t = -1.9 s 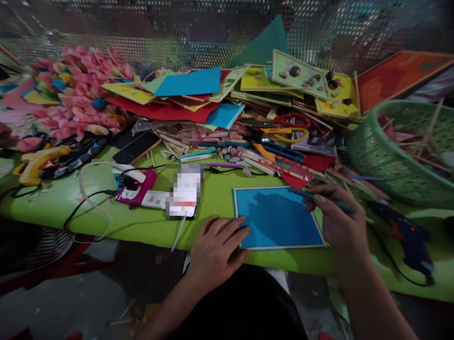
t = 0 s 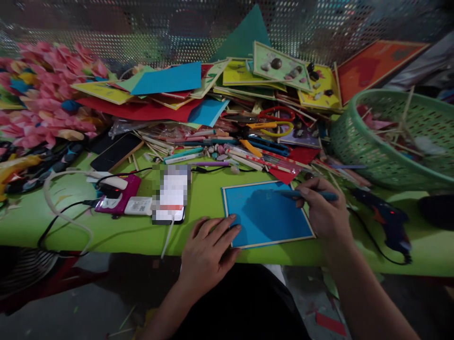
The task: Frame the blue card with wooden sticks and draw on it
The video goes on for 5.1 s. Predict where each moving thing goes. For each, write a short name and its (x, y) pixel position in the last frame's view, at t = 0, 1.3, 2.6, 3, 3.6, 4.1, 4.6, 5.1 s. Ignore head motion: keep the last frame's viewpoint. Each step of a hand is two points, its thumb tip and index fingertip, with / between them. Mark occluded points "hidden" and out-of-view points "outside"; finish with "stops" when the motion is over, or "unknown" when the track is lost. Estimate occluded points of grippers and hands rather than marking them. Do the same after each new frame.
blue pen: (305, 195) (281, 201) (262, 205) (272, 205) (307, 226) (291, 206) (286, 217) (269, 226)
left hand: (238, 244)/(243, 228) (236, 248)/(241, 232) (236, 250)/(240, 234) (231, 244)/(240, 233) (237, 245)/(246, 231) (234, 248)/(243, 236) (233, 248)/(244, 244) (233, 247)/(243, 242)
right hand: (300, 188)/(300, 191) (272, 197)/(277, 198) (254, 201)/(258, 205) (264, 200)/(261, 203) (298, 223)/(295, 216) (283, 201)/(278, 196) (271, 214)/(272, 208) (255, 224)/(258, 223)

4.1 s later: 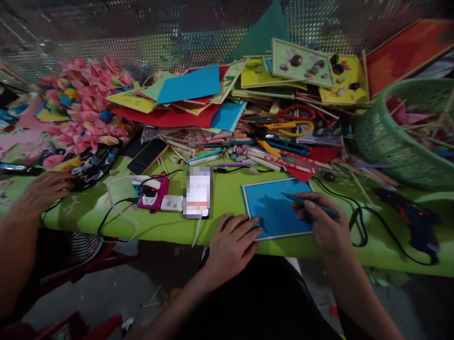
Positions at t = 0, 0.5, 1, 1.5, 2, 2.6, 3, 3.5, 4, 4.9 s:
blue pen: (311, 205) (306, 215) (289, 223) (293, 224) (291, 225) (293, 225) (302, 224) (298, 229) (291, 231) (302, 230)
right hand: (303, 200)/(298, 196) (291, 212)/(292, 207) (275, 220)/(278, 219) (278, 219)/(282, 220) (276, 218)/(280, 220) (278, 217)/(282, 220) (285, 215)/(291, 218) (281, 224)/(286, 226) (275, 226)/(280, 228) (285, 221)/(290, 225)

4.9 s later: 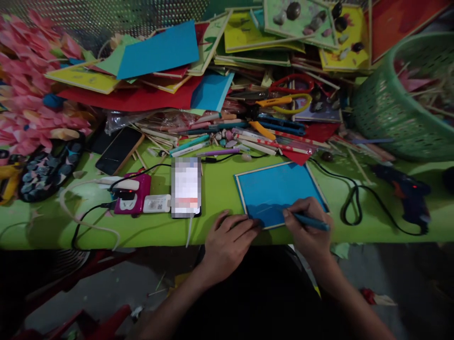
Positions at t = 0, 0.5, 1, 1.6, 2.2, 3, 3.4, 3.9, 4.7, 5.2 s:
blue pen: (302, 218) (315, 216) (315, 207) (294, 208) (289, 212) (292, 212) (301, 210) (312, 206) (291, 213) (290, 213)
right hand: (283, 210)/(289, 214) (296, 205)/(301, 211) (298, 200)/(299, 197) (277, 208)/(283, 207) (272, 211)/(278, 210) (275, 209)/(279, 210) (284, 203)/(289, 208) (295, 198)/(300, 203) (275, 211)/(282, 211) (274, 211)/(280, 211)

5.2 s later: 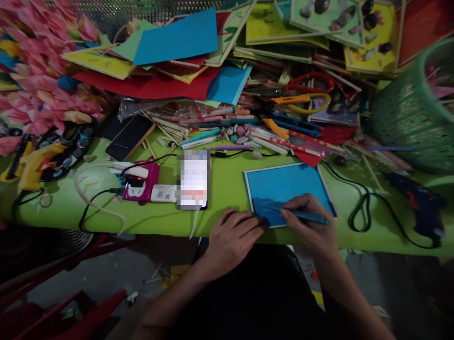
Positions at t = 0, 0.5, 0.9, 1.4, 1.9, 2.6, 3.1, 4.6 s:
blue pen: (299, 213) (300, 213) (296, 214) (301, 214) (316, 212) (324, 217) (326, 216) (293, 218)
right hand: (282, 210)/(288, 210) (282, 210)/(289, 210) (281, 211)/(287, 211) (285, 208)/(291, 210) (299, 201)/(306, 208) (304, 207)/(310, 212) (307, 205)/(313, 212) (276, 211)/(282, 213)

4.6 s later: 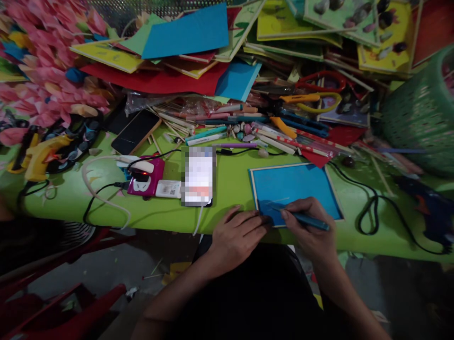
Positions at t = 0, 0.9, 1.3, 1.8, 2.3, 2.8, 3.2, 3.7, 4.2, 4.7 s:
blue pen: (299, 217) (298, 221) (305, 221) (330, 213) (326, 211) (331, 213) (333, 216) (328, 212) (333, 217) (314, 208)
right hand: (282, 210)/(288, 213) (280, 215)/(287, 217) (284, 214)/(292, 217) (311, 204)/(317, 206) (306, 204)/(312, 206) (312, 202)/(319, 208) (313, 205)/(321, 212) (310, 202)/(316, 207) (312, 205)/(320, 213) (296, 208)/(300, 203)

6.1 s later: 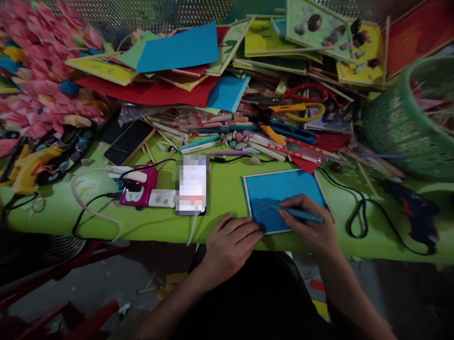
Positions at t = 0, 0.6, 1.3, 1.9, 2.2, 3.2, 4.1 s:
blue pen: (294, 212) (297, 208) (309, 210) (314, 211) (302, 210) stops
right hand: (279, 210)/(282, 209) (283, 204)/(286, 204) (294, 205)/(298, 207) (297, 206)/(301, 205) (286, 207)/(292, 206) stops

